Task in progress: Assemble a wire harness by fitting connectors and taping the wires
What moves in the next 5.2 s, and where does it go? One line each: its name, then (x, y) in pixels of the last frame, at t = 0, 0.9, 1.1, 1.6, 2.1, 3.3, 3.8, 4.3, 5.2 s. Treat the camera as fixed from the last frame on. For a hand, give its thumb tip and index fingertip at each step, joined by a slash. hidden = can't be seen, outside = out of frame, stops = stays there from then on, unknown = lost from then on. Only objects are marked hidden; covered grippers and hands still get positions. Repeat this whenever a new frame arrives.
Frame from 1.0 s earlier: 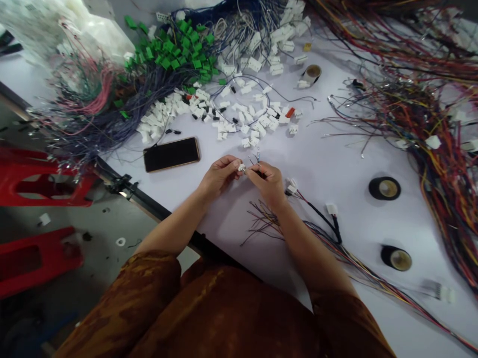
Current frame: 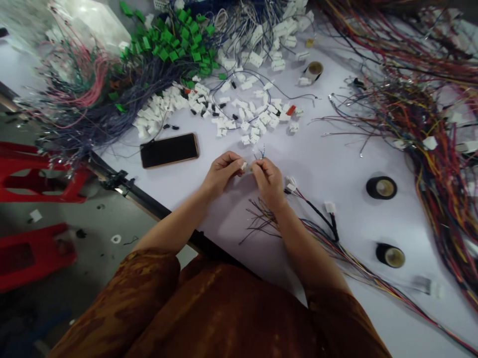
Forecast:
left hand: (243, 161)/(240, 164) (244, 157)/(240, 163) (242, 160)/(242, 164) (244, 161)/(242, 166) (239, 152)/(238, 161) (244, 158)/(245, 157) (246, 165)/(245, 161) (244, 159)/(241, 165) (240, 156)/(240, 158)
right hand: (254, 165)/(255, 175) (249, 167)/(250, 164) (249, 167)/(248, 169) (250, 164)/(250, 166) (248, 168)/(253, 175) (258, 159)/(256, 167) (260, 156)/(253, 165) (262, 156)/(255, 168) (250, 164)/(251, 169)

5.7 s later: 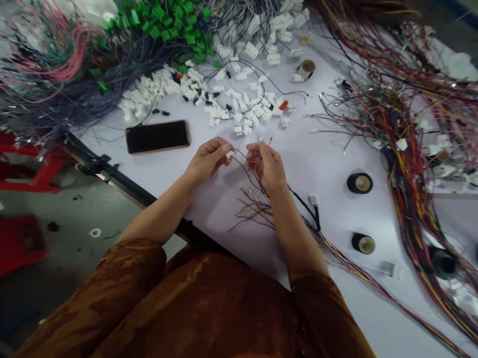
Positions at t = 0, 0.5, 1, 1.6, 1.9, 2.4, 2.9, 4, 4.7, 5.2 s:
left hand: (231, 145)/(229, 151) (234, 149)/(231, 153) (230, 142)/(230, 150) (233, 147)/(231, 154) (235, 148)/(233, 150) (233, 146)/(230, 153) (233, 146)/(227, 154) (237, 153)/(231, 160) (236, 149)/(236, 147) (234, 147)/(229, 154)
right hand: (261, 138)/(247, 150) (237, 154)/(239, 158) (239, 159)/(241, 163) (238, 158)/(240, 165) (241, 155)/(241, 166) (241, 156)/(243, 163) (241, 160)/(244, 167) (239, 159)/(242, 167) (250, 149)/(250, 167) (242, 155)/(244, 161)

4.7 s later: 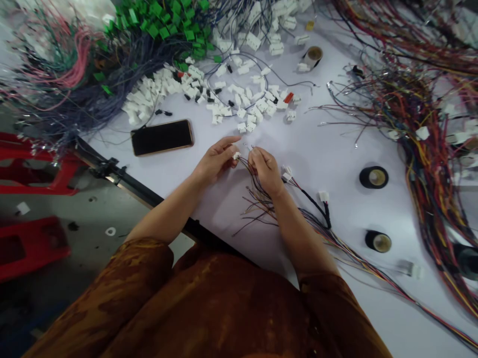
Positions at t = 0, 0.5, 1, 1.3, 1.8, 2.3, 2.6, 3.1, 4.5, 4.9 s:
multicolored wire harness: (323, 231) (323, 230) (322, 230) (323, 231) (323, 231) (324, 231) (323, 230) (324, 230) (320, 258) (313, 256)
small white plastic connector: (236, 156) (236, 154) (236, 155) (237, 155) (234, 157) (234, 155) (236, 158) (239, 156) (216, 158) (215, 157)
small black tape roll: (378, 242) (378, 242) (378, 242) (378, 242) (378, 242) (378, 242) (378, 242) (378, 242) (235, 169) (227, 200)
left hand: (241, 147)/(240, 145) (238, 145)/(234, 153) (239, 147)/(233, 154) (240, 149)/(234, 154) (239, 153)/(236, 152) (236, 144)/(233, 152) (239, 148)/(234, 155) (240, 152)/(236, 157) (218, 158)/(225, 160) (219, 152)/(226, 158)
right hand: (255, 147)/(256, 165) (247, 153)/(249, 159) (244, 156)/(248, 163) (243, 157)/(246, 163) (241, 155)/(242, 164) (244, 155)/(244, 161) (243, 157)/(244, 167) (241, 157)/(242, 165) (235, 147)/(245, 155) (226, 193)/(235, 187)

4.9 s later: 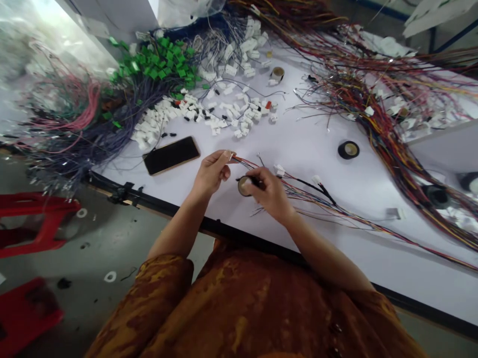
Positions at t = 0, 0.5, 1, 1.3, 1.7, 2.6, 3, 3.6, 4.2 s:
multicolored wire harness: (325, 206) (324, 208) (322, 207) (319, 202) (323, 208) (329, 210) (330, 209) (334, 212) (337, 213)
small white plastic connector: (228, 156) (229, 157) (231, 160) (231, 155) (233, 158) (241, 163) (246, 172) (235, 156) (246, 170)
small black tape roll: (247, 185) (252, 163) (246, 163) (247, 167) (269, 165) (279, 178) (278, 173) (285, 181) (292, 187)
left hand: (231, 150)/(235, 156) (234, 155)/(238, 156) (236, 159)/(238, 159) (233, 150)/(235, 155) (236, 155)/(237, 158) (258, 163)/(257, 170) (268, 174)/(263, 180) (275, 168)/(272, 173) (283, 182)/(280, 183)
right hand: (246, 179)/(250, 174) (244, 148)/(252, 156) (246, 155)/(251, 159) (253, 187)/(251, 180) (267, 159)/(267, 157) (272, 175)/(271, 169) (278, 169)/(278, 165) (279, 196)/(280, 186) (290, 182)/(294, 177)

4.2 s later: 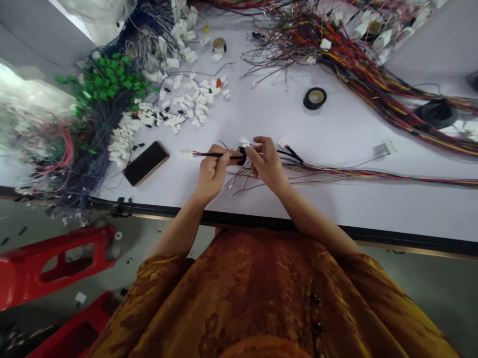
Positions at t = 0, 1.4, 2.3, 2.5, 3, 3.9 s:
multicolored wire harness: (297, 168) (305, 171) (302, 175) (312, 175) (323, 176) (310, 175)
small white plastic connector: (186, 153) (188, 158) (175, 201) (183, 203) (184, 126) (176, 142)
small black tape roll: (243, 156) (257, 156) (254, 154) (270, 160) (278, 163) (269, 163)
left hand: (228, 153)/(232, 156) (254, 167)/(253, 168) (250, 169)/(252, 168) (255, 169)/(257, 169) (267, 159)/(265, 159) (256, 161)/(256, 163)
right hand: (246, 153)/(252, 146) (261, 152)/(262, 148) (261, 155)/(263, 153) (266, 166)/(266, 145) (271, 169)/(276, 166) (258, 172)/(260, 178)

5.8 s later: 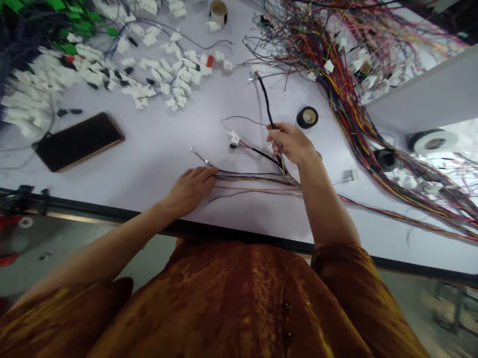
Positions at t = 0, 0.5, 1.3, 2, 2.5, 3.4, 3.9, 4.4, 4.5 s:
multicolored wire harness: (288, 179) (284, 189) (276, 188) (279, 182) (269, 181) (271, 181) (267, 180) (276, 184) (277, 183)
small white plastic connector: (254, 77) (258, 85) (256, 85) (256, 85) (256, 85) (196, 102) (205, 73) (261, 89) (240, 88)
left hand: (209, 185)/(214, 187) (201, 193)/(206, 191) (177, 187)/(182, 174) (222, 167)/(222, 168) (246, 171)/(242, 172) (217, 150)/(217, 151) (216, 133)/(217, 134) (209, 144)/(214, 152) (203, 146)/(208, 158)
right hand: (268, 133)/(269, 129) (269, 161)/(270, 145) (282, 189)/(282, 181) (286, 176)/(286, 178) (267, 182)/(269, 173) (241, 159)/(241, 158) (237, 146)/(241, 148) (263, 143)/(263, 138) (266, 151)/(262, 143)

